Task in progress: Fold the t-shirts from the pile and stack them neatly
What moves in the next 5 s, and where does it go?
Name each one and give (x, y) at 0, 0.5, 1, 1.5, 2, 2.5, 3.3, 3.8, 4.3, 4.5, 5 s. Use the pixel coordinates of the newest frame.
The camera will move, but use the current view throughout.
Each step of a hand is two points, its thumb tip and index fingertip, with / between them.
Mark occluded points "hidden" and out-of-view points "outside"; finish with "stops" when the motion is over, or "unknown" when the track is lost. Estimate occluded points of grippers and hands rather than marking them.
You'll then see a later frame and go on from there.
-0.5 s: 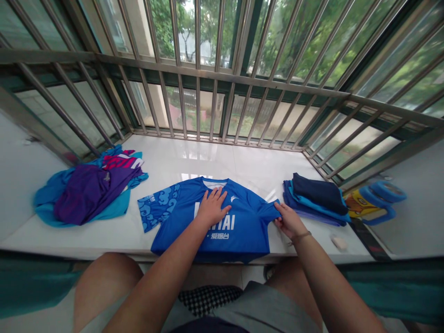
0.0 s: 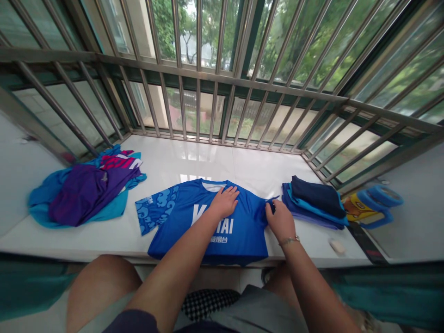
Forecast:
left hand: (239, 201)/(241, 193) (235, 195)/(238, 193) (239, 202)/(241, 197) (242, 204)/(241, 194) (248, 195)/(243, 191) (250, 192)/(248, 187) (237, 208)/(237, 195) (153, 212)/(151, 216) (170, 236)/(173, 220) (165, 232)/(171, 223) (162, 232)/(171, 225)
right hand: (266, 204)/(266, 203) (265, 223)/(263, 226) (257, 227)/(256, 226) (255, 228)/(253, 221) (257, 228)/(256, 224) (258, 228)/(256, 224) (256, 227)/(255, 224) (255, 228)/(255, 224) (255, 227)/(255, 223) (241, 224)/(242, 217) (199, 211)/(201, 216)

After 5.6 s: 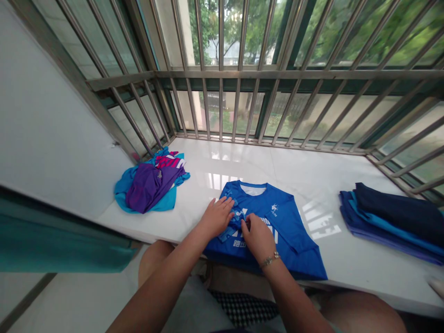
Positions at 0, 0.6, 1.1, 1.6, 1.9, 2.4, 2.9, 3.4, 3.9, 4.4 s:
blue Yantai Marathon t-shirt: (255, 230) (255, 228) (255, 228) (255, 228) (252, 229) (252, 225) (255, 212) (253, 226) stops
left hand: (232, 213)/(235, 203) (226, 191)/(224, 188) (212, 181)/(218, 180) (218, 192)/(218, 184) (216, 188)/(213, 187) (223, 185)/(216, 183) (221, 163)/(213, 164) (211, 205)/(209, 202) (219, 205)/(221, 196) (222, 187)/(220, 185)
right hand: (244, 220)/(245, 223) (246, 222)/(246, 223) (247, 223)/(246, 222) (250, 223)/(248, 219) (292, 200)/(292, 197) (288, 194)/(290, 195) (305, 172)/(306, 172) (304, 226)/(298, 224) (295, 223)/(294, 224) (287, 195)/(285, 195)

